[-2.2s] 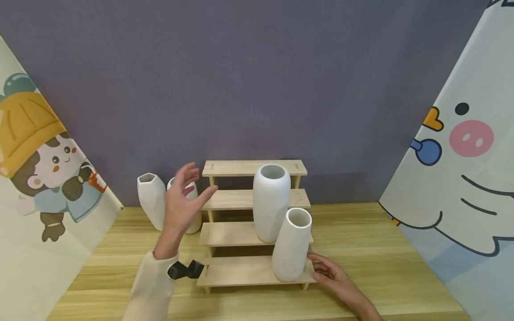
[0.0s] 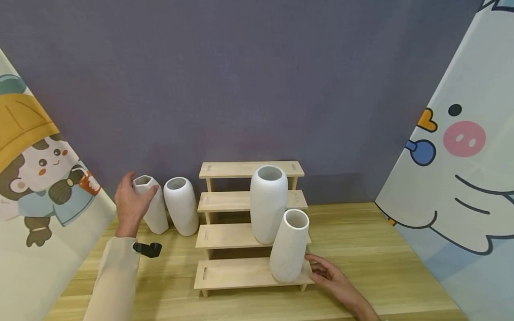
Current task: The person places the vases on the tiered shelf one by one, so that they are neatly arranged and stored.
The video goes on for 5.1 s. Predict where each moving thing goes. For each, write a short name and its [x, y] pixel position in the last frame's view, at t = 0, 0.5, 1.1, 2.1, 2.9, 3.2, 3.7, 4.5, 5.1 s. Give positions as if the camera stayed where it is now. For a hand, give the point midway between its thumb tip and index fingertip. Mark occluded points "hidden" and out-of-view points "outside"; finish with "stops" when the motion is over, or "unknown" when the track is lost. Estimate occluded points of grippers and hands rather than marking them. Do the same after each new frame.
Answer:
white faceted vase: [151, 205] [152, 205] [152, 204] [152, 204] [147, 205] [145, 207] [141, 212] [135, 222] [134, 230]
left hand: [142, 179] [144, 180] [145, 182] [146, 183] [142, 183] [140, 186] [137, 190] [131, 199] [130, 206]

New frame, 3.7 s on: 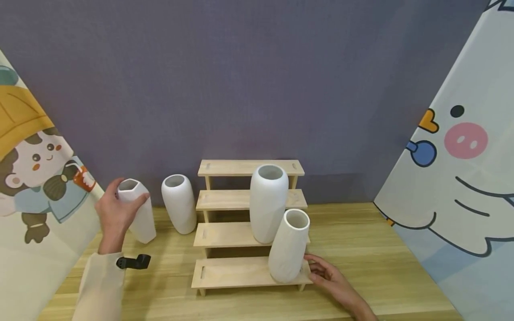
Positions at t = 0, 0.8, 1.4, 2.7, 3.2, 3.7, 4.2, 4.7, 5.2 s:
white faceted vase: [137, 210] [132, 220] [130, 228] [145, 221] [151, 214] [159, 203] [170, 195] [181, 189] [196, 181]
left hand: [133, 188] [126, 196] [125, 204] [141, 195] [148, 186] [157, 175] [169, 166] [183, 156] [199, 148]

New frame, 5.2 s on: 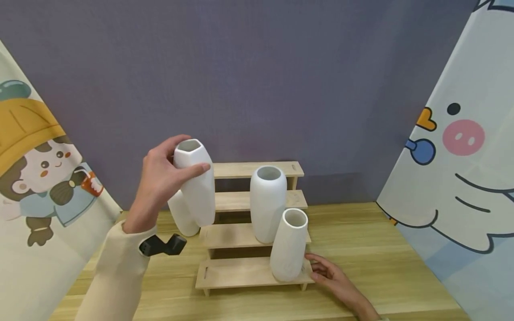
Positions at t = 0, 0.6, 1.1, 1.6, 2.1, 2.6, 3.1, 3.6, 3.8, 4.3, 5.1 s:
white faceted vase: [197, 182] [212, 175] [223, 172] [233, 170] [242, 169] [245, 167] [250, 165] stops
left hand: [200, 150] [217, 145] [228, 142] [239, 140] [249, 139] [252, 138] [258, 136] [259, 135] [259, 136] [257, 133] [220, 133]

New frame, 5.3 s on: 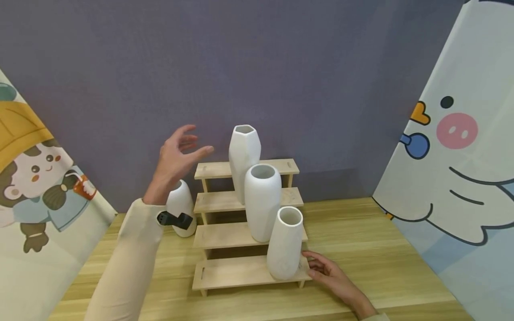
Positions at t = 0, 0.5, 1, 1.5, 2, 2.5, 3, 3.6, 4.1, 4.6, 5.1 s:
left hand: [202, 135] [179, 147] [168, 160] [169, 174] [173, 183] [177, 186] [178, 186] [178, 188] [177, 188] [175, 188] [172, 186]

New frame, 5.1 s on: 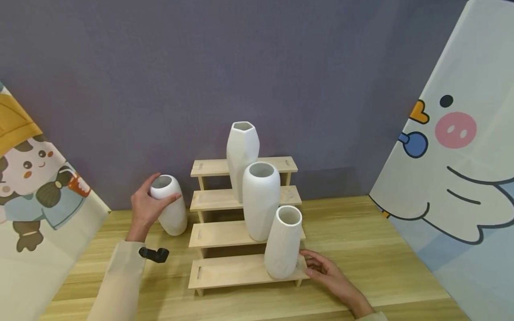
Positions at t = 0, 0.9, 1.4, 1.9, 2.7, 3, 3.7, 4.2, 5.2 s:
white rounded vase: [169, 205] [164, 201] [161, 198] [161, 193] [160, 182] [163, 177] [174, 166] [179, 157] [190, 136]
left hand: [168, 184] [162, 179] [159, 172] [158, 164] [157, 151] [160, 143] [174, 130] [180, 119] [189, 98]

